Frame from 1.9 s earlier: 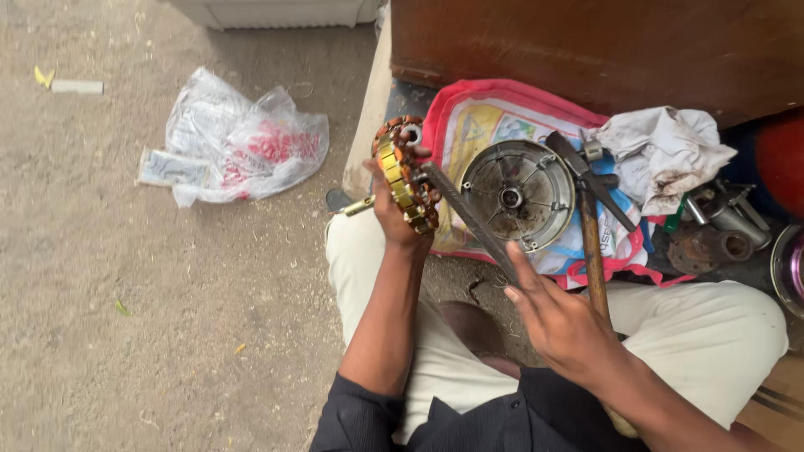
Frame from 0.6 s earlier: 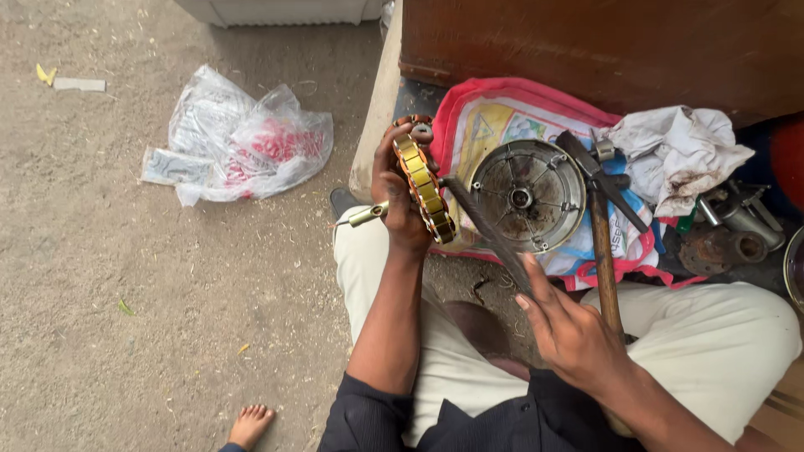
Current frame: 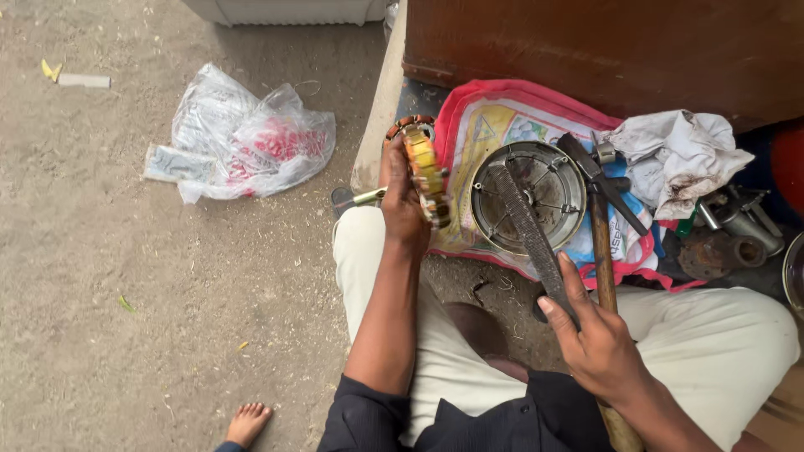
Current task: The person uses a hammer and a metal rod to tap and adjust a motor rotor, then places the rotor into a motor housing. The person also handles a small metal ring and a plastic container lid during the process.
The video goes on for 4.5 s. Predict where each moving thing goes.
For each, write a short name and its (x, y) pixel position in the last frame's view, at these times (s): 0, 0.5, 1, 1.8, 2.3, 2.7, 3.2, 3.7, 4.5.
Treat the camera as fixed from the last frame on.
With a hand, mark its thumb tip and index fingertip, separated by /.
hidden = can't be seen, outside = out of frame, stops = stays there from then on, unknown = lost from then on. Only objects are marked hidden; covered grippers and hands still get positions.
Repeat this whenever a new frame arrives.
copper-wound motor rotor with gold rim and long shaft: (425, 180) (411, 188) (418, 187) (430, 182) (414, 187) (418, 186) (418, 184) (406, 191) (414, 178)
flat metal file with wooden handle: (540, 251) (489, 248) (493, 249) (539, 250) (486, 249) (492, 248) (487, 244) (490, 257) (484, 238)
left hand: (385, 151)/(412, 129) (374, 163)/(402, 131) (379, 162)/(402, 130) (398, 156)/(434, 154) (378, 169)/(402, 147) (383, 165)/(407, 149) (382, 161)/(405, 145) (355, 178)/(399, 141) (362, 168)/(425, 157)
right hand: (544, 311)/(564, 255) (507, 307)/(515, 252) (509, 304)/(519, 256) (536, 296)/(558, 249) (505, 300)/(514, 251) (502, 295)/(514, 247) (499, 291)/(509, 244) (503, 298)/(516, 259) (499, 279)/(505, 237)

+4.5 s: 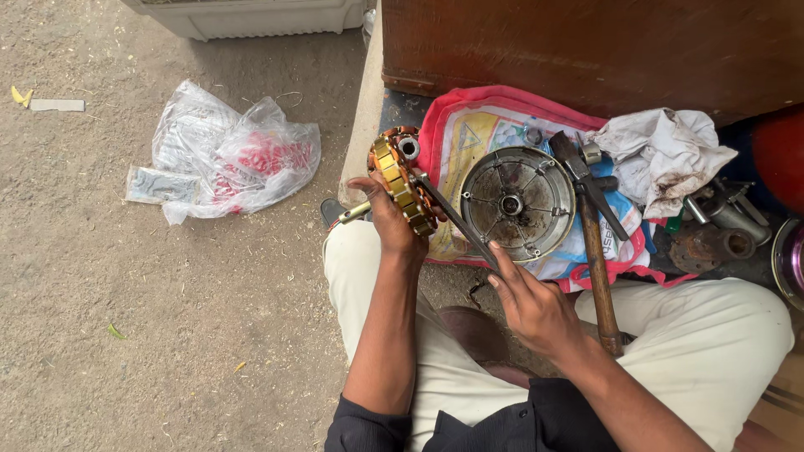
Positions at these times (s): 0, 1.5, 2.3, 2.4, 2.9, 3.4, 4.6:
copper-wound motor rotor with gold rim and long shaft: (402, 188) (402, 206) (405, 209) (404, 209) (391, 204) (386, 213) (402, 201)
flat metal file with wooden handle: (476, 244) (493, 271) (477, 261) (486, 265) (477, 262) (510, 256) (476, 258)
left hand: (349, 183)/(412, 166) (361, 189)/(395, 145) (368, 203)/(385, 145) (366, 200)/(385, 144) (341, 190)/(386, 148) (344, 219)/(363, 151) (356, 190)/(385, 144)
right hand: (494, 284)/(498, 242) (497, 306)/(513, 266) (495, 304)/(503, 266) (499, 300)/(511, 262) (491, 300)/(502, 264) (506, 289)/(521, 250) (488, 299)/(497, 262)

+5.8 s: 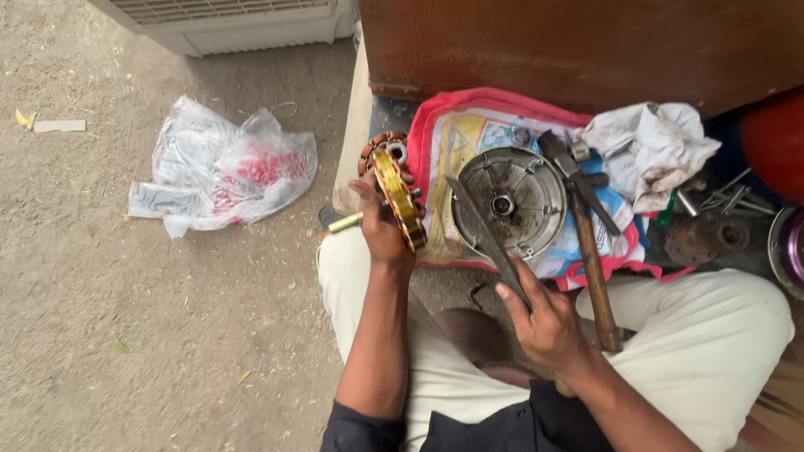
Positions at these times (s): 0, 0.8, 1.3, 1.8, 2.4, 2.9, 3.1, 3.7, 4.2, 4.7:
copper-wound motor rotor with gold rim and long shaft: (398, 201) (391, 203) (389, 202) (396, 204) (398, 201) (471, 254) (479, 287) (502, 278) (461, 254) (440, 235)
flat metal file with wooden handle: (495, 254) (477, 266) (477, 260) (470, 255) (471, 255) (574, 223) (569, 243) (598, 228) (499, 262) (521, 274)
left hand: (344, 178)/(395, 154) (342, 184)/(376, 147) (344, 184)/(372, 147) (354, 196)/(361, 142) (363, 199)/(370, 149) (479, 236)/(473, 215) (501, 252)/(515, 271) (453, 241)/(515, 258) (421, 243)/(452, 234) (437, 245)/(398, 189)
right hand: (503, 292)/(517, 256) (484, 294)/(495, 260) (484, 289)/(491, 256) (480, 294)/(485, 254) (479, 291)/(486, 251) (548, 278)/(561, 231) (542, 312)/(551, 241) (543, 295)/(576, 257) (492, 296)/(523, 258) (544, 320)/(542, 271)

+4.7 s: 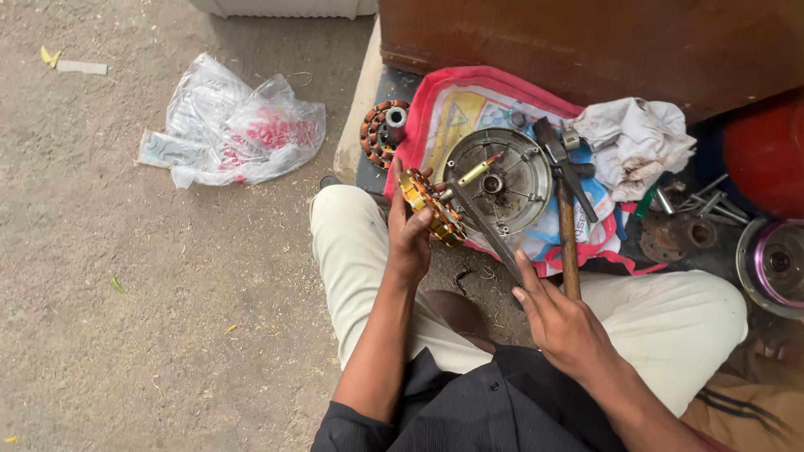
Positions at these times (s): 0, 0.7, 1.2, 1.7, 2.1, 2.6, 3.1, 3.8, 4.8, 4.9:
copper-wound motor rotor with gold rim and long shaft: (431, 207) (430, 207) (434, 213) (438, 219) (440, 223) (407, 209) (437, 244) (428, 202) (419, 197) (419, 196)
flat metal file with wooden handle: (502, 254) (499, 259) (511, 258) (503, 260) (508, 266) (588, 258) (578, 271) (510, 265) (506, 252) (494, 254)
left hand: (425, 213)/(397, 161) (450, 234)/(400, 156) (472, 251)/(412, 166) (477, 256)/(417, 175) (479, 258)/(421, 183) (321, 266)/(352, 148) (377, 238)/(436, 207) (419, 200)/(406, 150) (440, 215)/(393, 152) (439, 215)/(396, 154)
right hand: (518, 300)/(522, 252) (517, 305)/(518, 258) (524, 303)/(535, 257) (522, 309)/(527, 263) (521, 303)/(527, 255) (576, 291)/(597, 242) (567, 302)/(596, 253) (521, 306)/(527, 258) (512, 291)/(526, 244) (508, 299)/(511, 249)

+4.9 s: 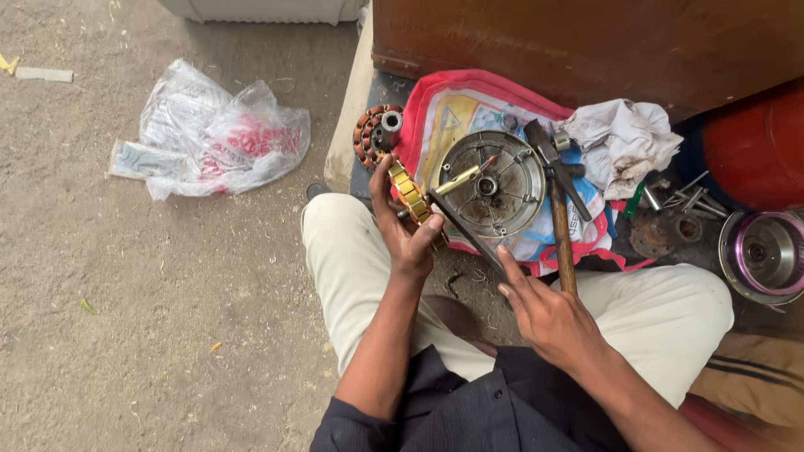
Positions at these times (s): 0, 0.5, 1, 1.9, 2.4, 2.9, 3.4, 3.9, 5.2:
copper-wound motor rotor with gold rim and long shaft: (416, 201) (416, 204) (417, 205) (409, 203) (447, 249) (440, 218) (437, 233) (441, 237) (445, 217)
flat metal file with wooden handle: (490, 256) (486, 252) (488, 253) (542, 248) (596, 266) (548, 284) (537, 284) (525, 286) (538, 282)
left hand: (437, 219)/(390, 159) (398, 195)/(393, 161) (409, 195)/(388, 157) (387, 197)/(380, 153) (402, 235)/(439, 206) (506, 260)/(425, 182) (504, 286)/(421, 207) (507, 290)/(427, 206) (498, 273)/(412, 170)
right hand: (506, 300)/(507, 251) (504, 292)/(499, 242) (502, 292)/(503, 243) (538, 285)/(556, 235) (584, 290)/(601, 248) (548, 321)/(575, 282) (541, 319)/(571, 275) (534, 319)/(556, 281) (542, 314)/(563, 277)

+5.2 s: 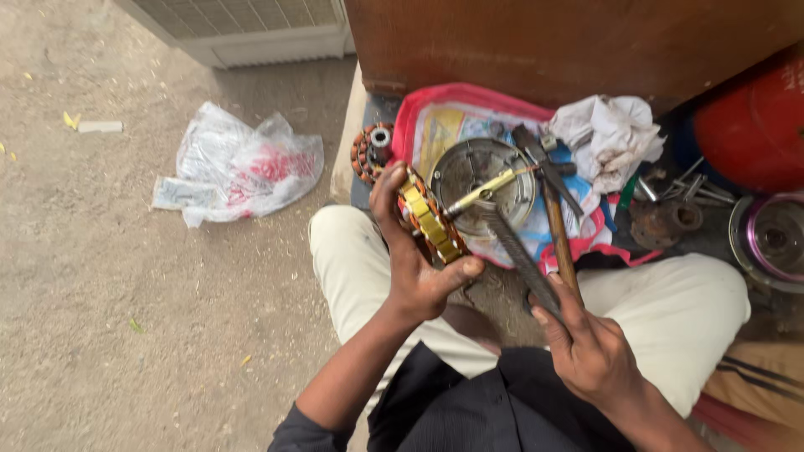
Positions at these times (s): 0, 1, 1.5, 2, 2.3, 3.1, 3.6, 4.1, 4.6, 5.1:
copper-wound motor rotor with gold rim and long shaft: (428, 218) (411, 217) (358, 212) (363, 212) (365, 212) (413, 228) (392, 140) (391, 138) (390, 141) (391, 145)
flat metal file with wooden handle: (534, 279) (588, 272) outside hidden hidden hidden hidden hidden hidden hidden
left hand: (480, 268)/(396, 179) (365, 192)/(400, 177) (302, 213)/(351, 175) (306, 209)/(354, 171) (311, 210)/(354, 176) (365, 208)/(410, 198) (365, 189)/(384, 169) (386, 183)/(392, 168) (388, 182)/(391, 170) (410, 195)/(410, 183)
right hand: (541, 310)/(557, 272) (570, 296)/(584, 265) outside outside outside/(783, 199) (424, 222)/(425, 210) (404, 128)/(399, 122) (397, 124)/(395, 120) (394, 141)/(398, 119) (504, 138)/(511, 126)

